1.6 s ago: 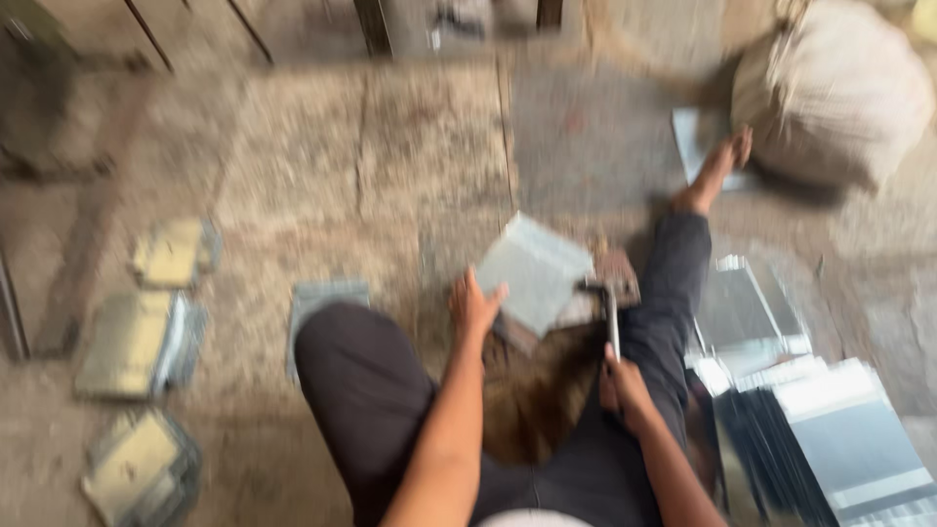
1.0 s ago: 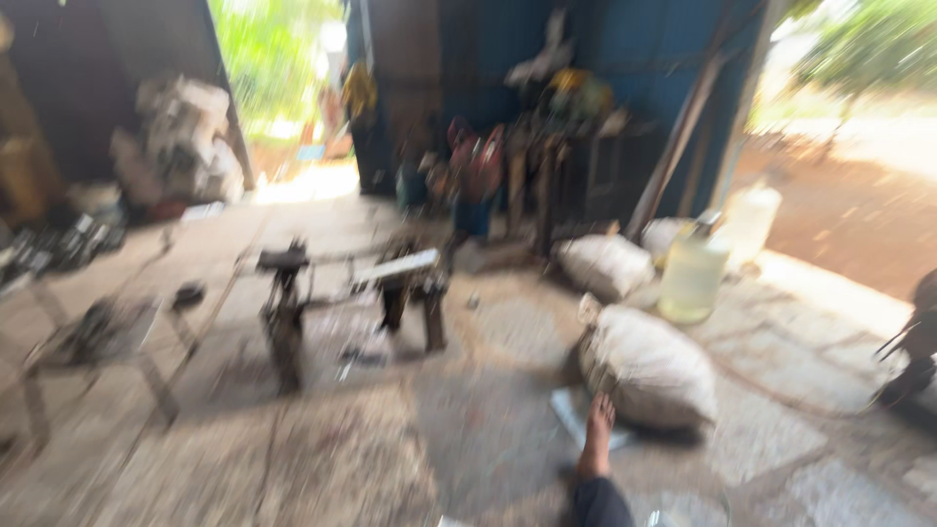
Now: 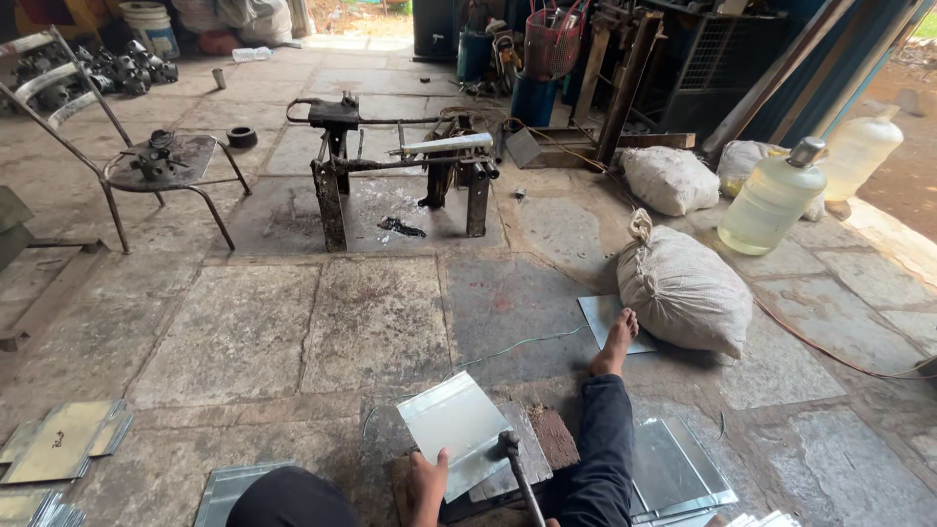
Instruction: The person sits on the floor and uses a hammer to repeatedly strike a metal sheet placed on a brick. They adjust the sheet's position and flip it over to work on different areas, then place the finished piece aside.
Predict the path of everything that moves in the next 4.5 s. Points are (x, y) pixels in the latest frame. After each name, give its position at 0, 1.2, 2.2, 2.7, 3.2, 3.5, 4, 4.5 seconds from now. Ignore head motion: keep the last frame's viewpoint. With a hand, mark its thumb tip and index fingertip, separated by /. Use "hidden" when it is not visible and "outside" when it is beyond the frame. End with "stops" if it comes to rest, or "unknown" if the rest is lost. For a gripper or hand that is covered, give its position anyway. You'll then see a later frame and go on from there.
ball-peen hammer: (521, 477) outside (653, 472) (592, 448) (582, 457) (609, 402) (586, 414) (550, 429)
ridged galvanized metal sheet: (457, 430) (498, 501) (506, 508) (504, 513) (515, 507) (500, 499) stops
left hand: (451, 443)/(425, 452) (472, 518)/(419, 497) (471, 508)/(446, 508) (468, 508)/(444, 506) (475, 503)/(440, 507) (467, 501)/(442, 509) stops
right hand: (539, 503)/(545, 498) outside outside (616, 496)/outside (590, 501)/(596, 522) (636, 482)/(617, 508) (618, 494)/(606, 525) (592, 492)/outside

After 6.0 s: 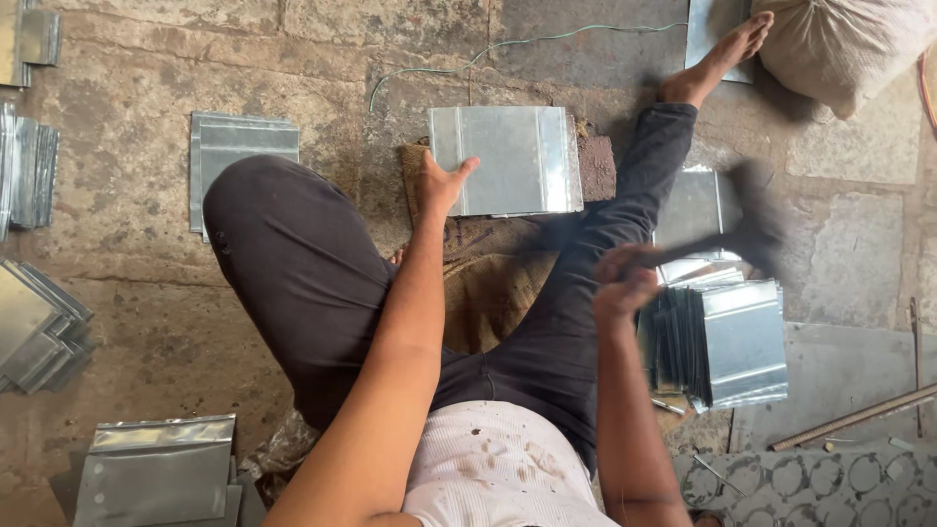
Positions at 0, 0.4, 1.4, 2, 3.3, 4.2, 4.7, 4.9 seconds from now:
ball-peen hammer: (703, 244) (786, 198) (588, 211) (578, 229) (560, 200) (542, 207) (546, 201) (547, 210)
ridged galvanized metal sheet: (499, 161) (501, 161) (499, 159) (501, 162) (503, 158) (518, 171) (510, 165) (503, 175)
left hand: (478, 164)/(423, 152) (477, 159)/(423, 150) (479, 151)/(431, 142) (478, 148)/(432, 137) (479, 160)/(445, 161) (502, 162)/(461, 163) (489, 165)/(450, 162) (487, 173)/(445, 165)
right hand: (649, 271)/(622, 261) (702, 275)/(662, 265) (602, 265)/(589, 285) (589, 275)/(582, 300) (572, 244)/(565, 259) (543, 236)/(555, 215) (548, 238)/(547, 231) (551, 244)/(544, 248)

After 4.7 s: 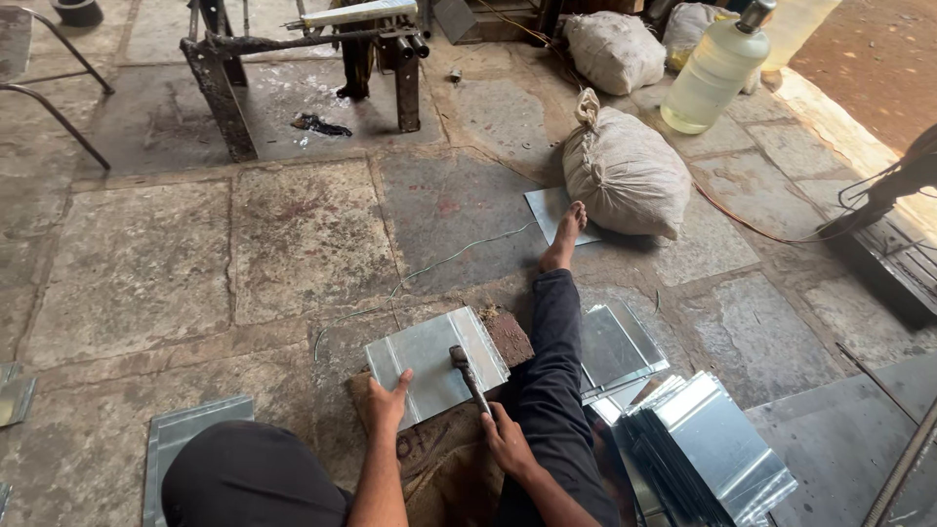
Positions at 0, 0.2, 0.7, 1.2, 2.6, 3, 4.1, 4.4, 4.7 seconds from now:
ball-peen hammer: (471, 384) (476, 391) (537, 350) (497, 366) (469, 336) (485, 350) (496, 402) (511, 387) (465, 399)
ridged galvanized metal sheet: (433, 365) (431, 374) (441, 372) (441, 375) (432, 372) (434, 365) (458, 345) stops
left hand: (414, 371)/(383, 380) (414, 378)/(379, 385) (411, 377)/(375, 382) (408, 373)/(370, 380) (400, 374)/(366, 387) (399, 369)/(371, 381) (402, 362)/(399, 374) stops
right hand: (485, 415)/(484, 409) (491, 420)/(488, 426) (547, 396)/(530, 396) (516, 388)/(514, 406) (490, 349)/(497, 372) (505, 373)/(511, 399) (513, 434)/(511, 460) (516, 429)/(510, 449) (482, 427)/(488, 445)

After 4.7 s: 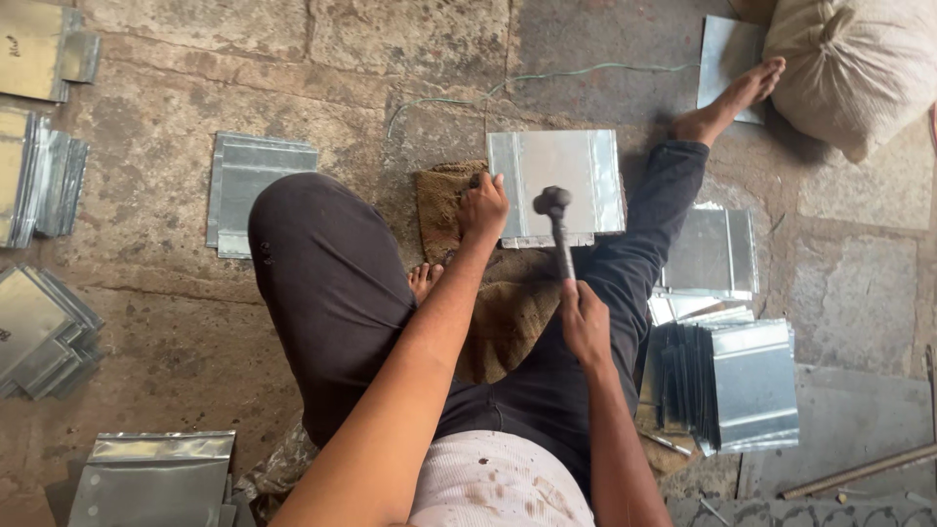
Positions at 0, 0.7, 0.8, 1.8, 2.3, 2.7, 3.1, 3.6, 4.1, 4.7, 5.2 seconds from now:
ball-peen hammer: (561, 242) (541, 188) (553, 176) (560, 251) (568, 251) (577, 245) (587, 253) (629, 259) (640, 254) (640, 254) (628, 252)
ridged galvanized metal sheet: (555, 183) (554, 189) (553, 186) (525, 131) (239, 45) (294, 276) (302, 183) stops
ridged galvanized metal sheet: (754, 384) (754, 384) (754, 384) (754, 384) (754, 384) (754, 384) (754, 384) (754, 384) (754, 384) (793, 384) (620, 200)
left hand: (498, 169)/(489, 181) (499, 181)/(488, 190) (500, 181)/(489, 190) (466, 144)/(454, 136) (172, 131)/(159, 122) (254, 315)/(254, 319) (246, 265)/(225, 284) (392, 80)/(382, 73) (554, 216)/(546, 212) (539, 203)/(534, 202) (550, 202)/(556, 206)
right hand: (568, 275)/(564, 293) (553, 223)/(554, 245) (556, 221)/(555, 241) (578, 252)/(565, 279) (576, 271)/(579, 263) (588, 269)/(588, 275) (592, 272)/(597, 266) (629, 273)/(637, 265) (690, 346)/(755, 347) (759, 336)/(765, 326) (640, 232)/(651, 220)

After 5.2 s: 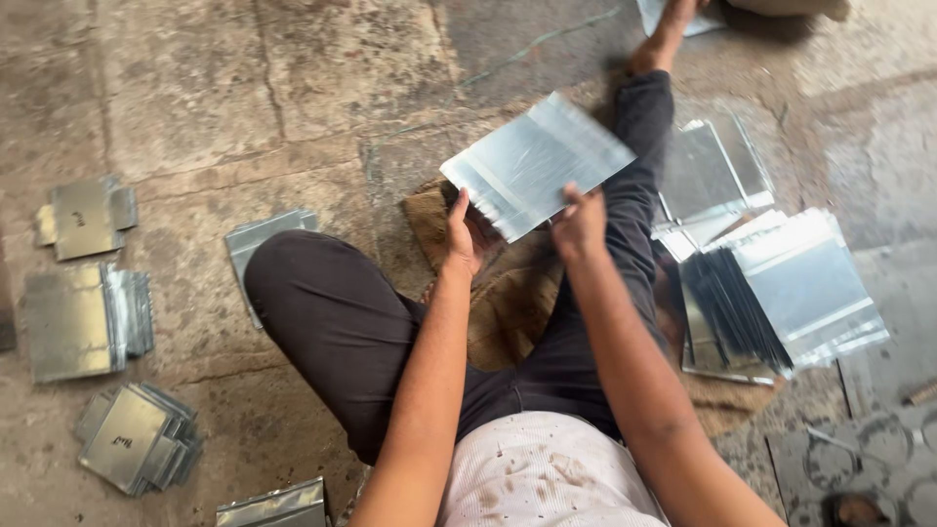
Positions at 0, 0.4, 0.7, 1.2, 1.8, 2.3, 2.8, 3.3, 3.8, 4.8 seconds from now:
ball-peen hammer: (533, 217) (529, 217) (514, 243) (552, 240) (550, 222) (551, 238) (537, 205) (553, 190) (526, 172) (532, 182)
ridged galvanized metal sheet: (537, 165) (458, 186) (452, 186) (448, 186) (447, 184) (449, 188) (454, 183) (451, 188) (456, 192) (456, 179)
left hand: (467, 191)/(482, 192) (427, 202)/(407, 204) (425, 184)/(395, 192) (434, 179)/(390, 185) (435, 178)/(394, 183) (436, 179)/(398, 184) (435, 181)/(394, 182) (435, 183)/(394, 185) (436, 182)/(396, 184) (437, 177)/(402, 181)
right hand: (568, 189)/(580, 173) (556, 237)/(559, 224) (530, 282)/(530, 279) (580, 282)/(578, 287) (589, 250)/(578, 272) (586, 255)/(577, 280) (579, 230)/(576, 256) (582, 218)/(573, 238) (571, 192)/(572, 213) (572, 205)/(569, 222)

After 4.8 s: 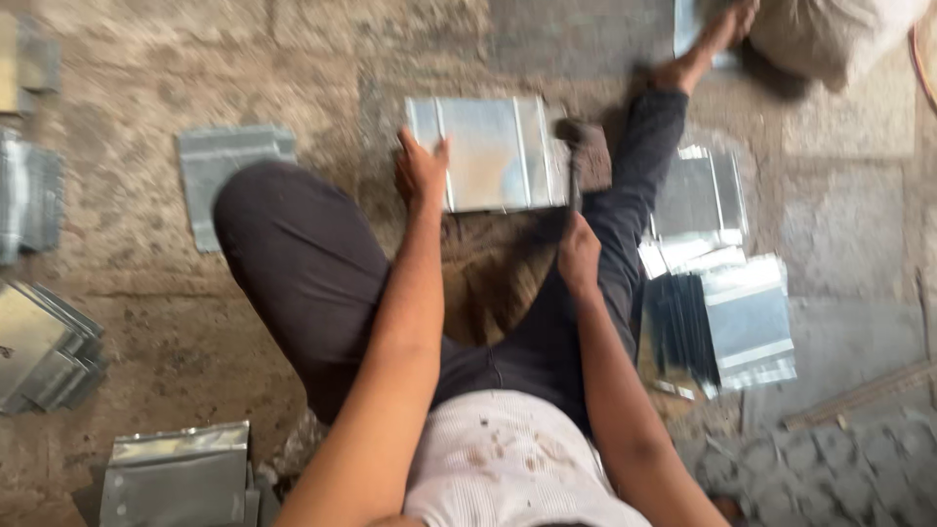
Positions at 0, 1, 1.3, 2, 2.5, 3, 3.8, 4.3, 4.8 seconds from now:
ball-peen hammer: (574, 179) (580, 206) (569, 214) (536, 228) (843, 322) (601, 193) (685, 192) (545, 220) (770, 331)
left hand: (447, 146)/(408, 140) (437, 147)/(395, 142) (441, 162)/(395, 141) (457, 170)/(410, 157) (458, 161)/(412, 148) stops
right hand: (581, 209)/(568, 225) (580, 244)/(573, 258) (576, 248)/(565, 273) (536, 266)/(533, 282) (781, 316)/(702, 281) (608, 256)/(586, 277) (666, 265)/(631, 273) (557, 260)/(547, 279) (686, 296)/(648, 251)

